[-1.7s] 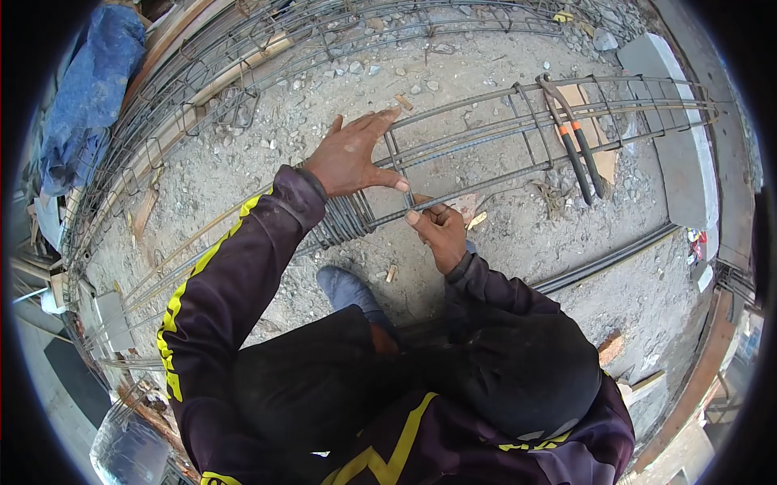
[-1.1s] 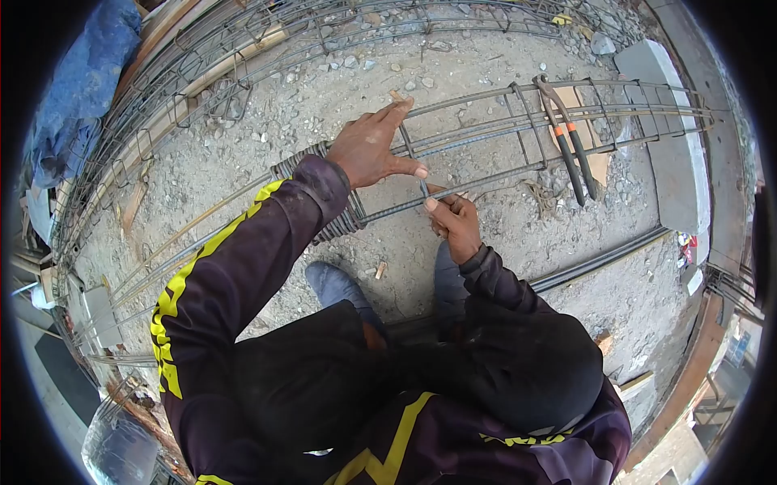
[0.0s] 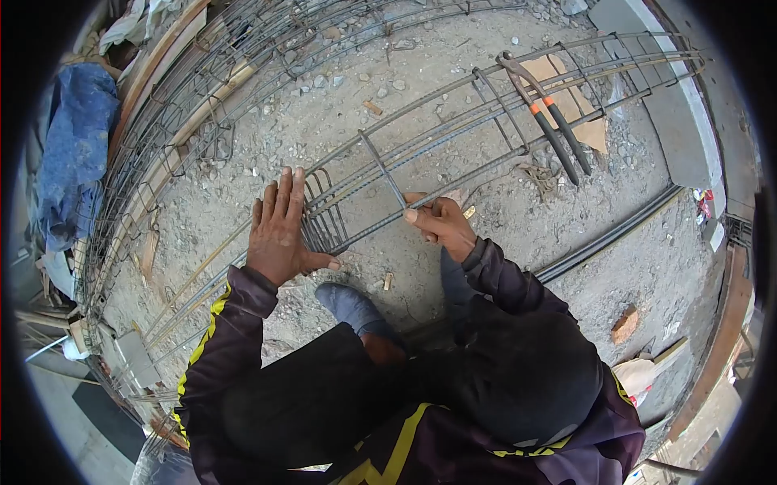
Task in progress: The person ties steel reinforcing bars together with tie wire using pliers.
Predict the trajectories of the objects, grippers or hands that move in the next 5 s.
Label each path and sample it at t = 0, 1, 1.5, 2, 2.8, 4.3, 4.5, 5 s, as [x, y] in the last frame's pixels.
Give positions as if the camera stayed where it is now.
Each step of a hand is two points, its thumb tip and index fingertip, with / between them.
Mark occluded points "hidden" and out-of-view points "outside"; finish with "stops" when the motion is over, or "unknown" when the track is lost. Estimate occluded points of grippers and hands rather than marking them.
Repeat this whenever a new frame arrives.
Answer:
bunch of steel stirrups: [318, 211] [237, 285] [234, 275] stops
left hand: [336, 272]/[298, 173] [232, 251]/[222, 236] [364, 138]/[344, 121] [372, 137]/[367, 129] [360, 129]/[359, 133] [414, 232]/[410, 235] [411, 228]/[409, 229] [415, 225]/[409, 227]
right hand: [408, 213]/[418, 221] [282, 319]/[258, 298] [436, 235]/[429, 244] [413, 236]/[419, 214] [404, 224]/[409, 222] [428, 276]/[419, 256] [436, 275]/[422, 254] [448, 261]/[440, 251]

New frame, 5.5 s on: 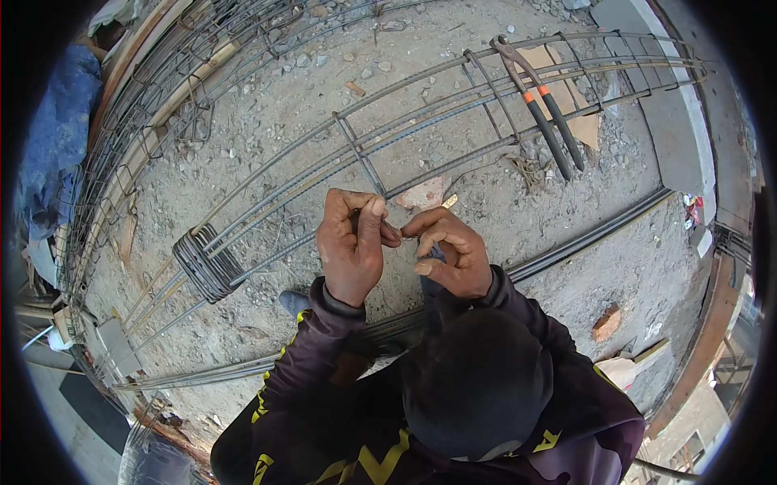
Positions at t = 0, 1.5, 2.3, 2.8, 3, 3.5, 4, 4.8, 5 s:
thin tie wire: [401, 234] [395, 233] [386, 208] [388, 206] [388, 207] [384, 215] [388, 211] [382, 199] [387, 187]
left hand: [379, 202]/[372, 207] [404, 242]/[370, 203] [393, 204]/[366, 198] [389, 202]/[366, 198] [388, 201]/[367, 199] [385, 206]/[374, 205] [385, 215]/[376, 208] [383, 206]/[370, 211] [384, 205]/[371, 212]
right hand: [422, 258]/[421, 252] [402, 249]/[386, 242] [390, 218]/[383, 215] [389, 218]/[384, 214] [391, 219]/[386, 217] [402, 235]/[389, 191] [401, 224]/[376, 206] [414, 192]/[390, 178] [410, 174]/[401, 164]

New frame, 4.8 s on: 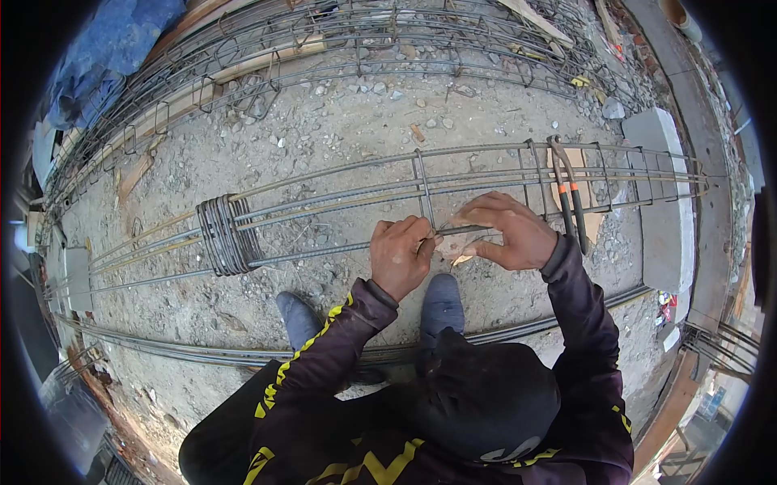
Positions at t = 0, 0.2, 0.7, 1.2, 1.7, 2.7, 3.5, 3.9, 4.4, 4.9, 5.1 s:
pliers with orange and black handles: [567, 188] [567, 188] [567, 188] [567, 188] [567, 188] [567, 188] [567, 188] [565, 189] [569, 210] [513, 241] [507, 244]
thin tie wire: [442, 233] [443, 225] [455, 221] [453, 216] [439, 245] [425, 241] [436, 262] [456, 268] [465, 263] stops
left hand: [436, 240]/[426, 240] [436, 239]/[426, 241] [440, 239]/[429, 240] [439, 240]/[430, 240] [438, 242]/[432, 240] [421, 239]/[427, 236] [427, 245]/[422, 240] [428, 238]/[422, 233] [440, 216]/[424, 230] stops
right hand: [472, 235]/[457, 218] [464, 221]/[456, 210] [467, 259]/[464, 238] [444, 241]/[433, 223] [450, 269]/[443, 252] [431, 263]/[429, 253] [440, 258]/[447, 268] [542, 230]/[567, 193] [561, 252]/[564, 223] [560, 277]/[500, 228] [552, 282]/[489, 232]

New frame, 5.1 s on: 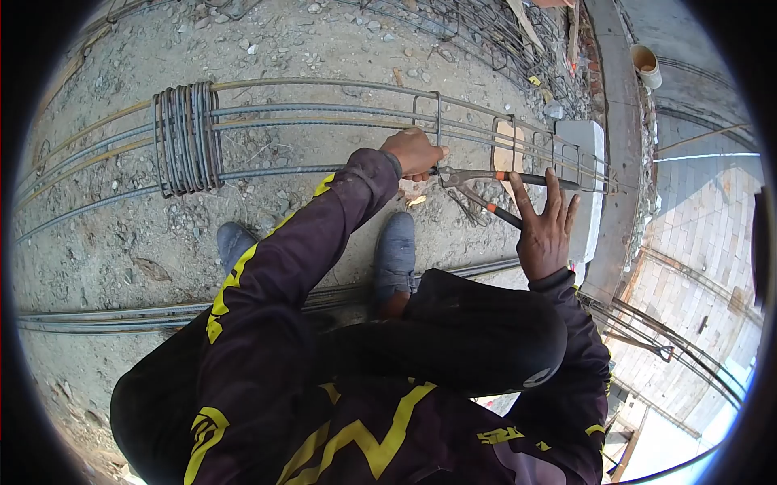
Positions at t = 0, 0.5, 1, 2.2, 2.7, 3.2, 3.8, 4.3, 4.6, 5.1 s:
pliers with orange and black handles: [493, 190] [495, 180] [494, 158] [470, 229] [494, 223] [475, 211] [471, 208] [469, 210] [474, 209] [467, 207]
left hand: [447, 151]/[424, 169] [446, 152]/[425, 172] [443, 146]/[421, 162] [467, 206]/[489, 179] [490, 223]/[487, 221] [503, 229]/[502, 226] [502, 234]/[501, 230] [503, 243]/[505, 234] [507, 230]/[523, 210] [497, 243]/[524, 217]
right hand: [543, 222]/[514, 176] [541, 185]/[528, 163] [532, 154]/[518, 136] [470, 254]/[478, 263] [499, 247]/[520, 231] [502, 256]/[513, 246] [500, 265]/[513, 263] [492, 272]/[502, 268] [510, 254]/[522, 248] [492, 261]/[498, 253]

